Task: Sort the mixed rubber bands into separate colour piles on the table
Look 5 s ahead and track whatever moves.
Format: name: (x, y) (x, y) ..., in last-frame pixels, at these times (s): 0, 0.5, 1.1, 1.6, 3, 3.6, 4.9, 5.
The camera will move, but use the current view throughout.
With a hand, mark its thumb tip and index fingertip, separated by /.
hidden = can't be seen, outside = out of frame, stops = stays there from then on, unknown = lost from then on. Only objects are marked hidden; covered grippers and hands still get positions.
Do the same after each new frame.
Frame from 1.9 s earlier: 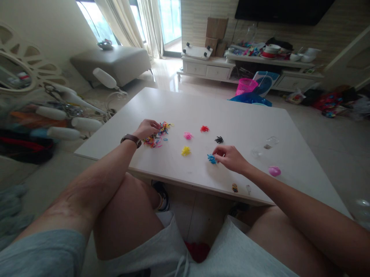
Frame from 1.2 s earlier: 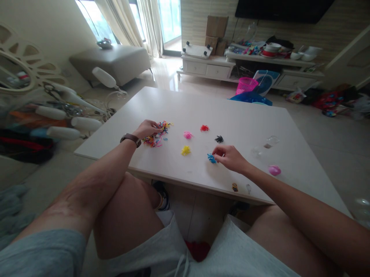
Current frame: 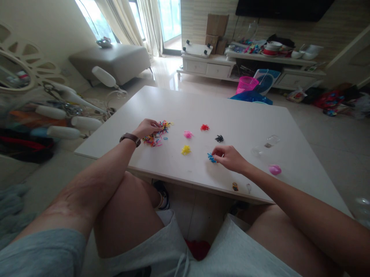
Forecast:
blue rubber band: hidden (160, 129) (207, 150) (211, 149) (207, 155) (215, 157) hidden hidden
left hand: (165, 131)/(161, 130) (160, 133)/(162, 130) (207, 150)/(206, 145) (207, 155)/(207, 149) (208, 153)/(206, 149) (176, 126)/(172, 125) (165, 139)/(165, 137) (165, 140)/(165, 137)

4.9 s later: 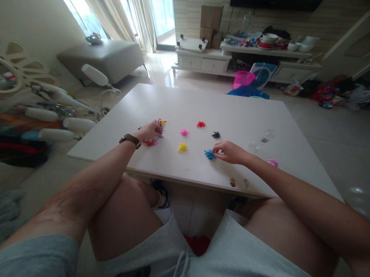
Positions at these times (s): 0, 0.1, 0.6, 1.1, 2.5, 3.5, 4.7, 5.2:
blue rubber band: (161, 137) (161, 137) (177, 138) (202, 148) hidden hidden hidden hidden
left hand: (161, 137)/(161, 135) (161, 139)/(161, 136) (177, 140)/(178, 136) (202, 149)/(203, 145) (183, 132)/(182, 130) (165, 123)/(163, 121) (152, 131)/(157, 129) (153, 131)/(156, 128)
right hand: (214, 154)/(212, 157) (214, 155)/(213, 157) (212, 155)/(208, 155) (210, 158)/(201, 152) (217, 155)/(214, 156) stops

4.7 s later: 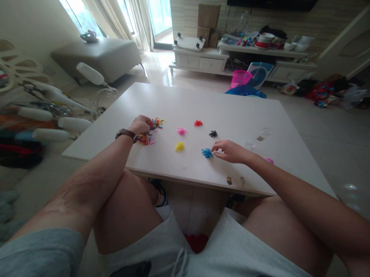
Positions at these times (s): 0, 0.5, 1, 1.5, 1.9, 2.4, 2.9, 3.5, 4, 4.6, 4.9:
left hand: (149, 130)/(154, 128) (150, 130)/(153, 127) (151, 131)/(152, 127) (152, 129)/(151, 128) (156, 126)/(152, 125) (156, 126)/(153, 124) (158, 133)/(157, 130) stops

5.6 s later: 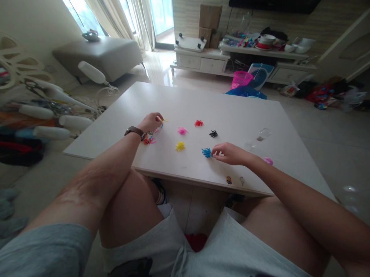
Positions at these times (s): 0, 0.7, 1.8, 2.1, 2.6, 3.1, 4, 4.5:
red rubber band: (161, 122) (159, 125) (208, 146) (211, 145) (215, 142) (213, 147) (209, 142) (196, 127)
left hand: (161, 125)/(164, 122) (156, 132)/(160, 128) (210, 154)/(215, 142) (207, 151)/(211, 141) (183, 129)/(183, 124) (180, 126)/(181, 123) (209, 145)/(210, 145) (199, 126)/(196, 125)
right hand: (215, 157)/(212, 159) (215, 158)/(212, 159) (209, 150)/(207, 151) (212, 148)/(210, 148) (216, 144)/(215, 144) (215, 148)/(214, 149) (211, 145)/(210, 146) (213, 144)/(212, 142)

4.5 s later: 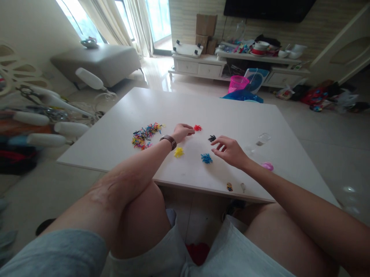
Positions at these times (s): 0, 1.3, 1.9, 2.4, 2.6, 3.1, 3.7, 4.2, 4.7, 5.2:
blue rubber band: hidden hidden (151, 140) (157, 138) (170, 138) (204, 152) (204, 152) (209, 155) hidden hidden
black rubber band: hidden hidden hidden (157, 138) (170, 138) (203, 150) (203, 151) (202, 149) (202, 151) (201, 152)
left hand: (197, 131)/(194, 130) (148, 143)/(149, 142) (149, 142)/(150, 140) (155, 142)/(156, 138) (171, 141)/(169, 137) (205, 155)/(204, 150) (205, 155)/(204, 150) (202, 153)/(200, 150) stops
right hand: (212, 149)/(211, 147) (213, 149)/(212, 151) (211, 151)/(211, 153) (212, 152)/(210, 154) (210, 154)/(209, 155) (204, 154)/(203, 154) (206, 155)/(205, 157) (210, 156)/(211, 157) (208, 154)/(206, 154) (206, 158)/(200, 157)

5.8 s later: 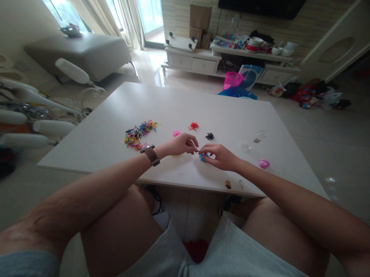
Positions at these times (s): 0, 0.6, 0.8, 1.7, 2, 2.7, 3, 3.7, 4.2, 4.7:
black rubber band: (198, 152) (199, 153) (200, 153) (214, 138) (212, 137) hidden hidden hidden hidden hidden
left hand: (198, 152)/(197, 149) (199, 156)/(199, 154) (198, 156)/(199, 154) (193, 153)/(197, 152) (194, 153)/(196, 152) (194, 153)/(196, 153) (194, 153)/(196, 153) (166, 129)/(166, 128) (140, 136)/(139, 135) (141, 132)/(140, 130)
right hand: (204, 157)/(198, 157) (203, 158)/(202, 160) (204, 157)/(203, 160) (216, 142)/(213, 138) (215, 144)/(211, 137) (218, 147)/(212, 141) (219, 148)/(212, 142) (220, 150)/(214, 147) stops

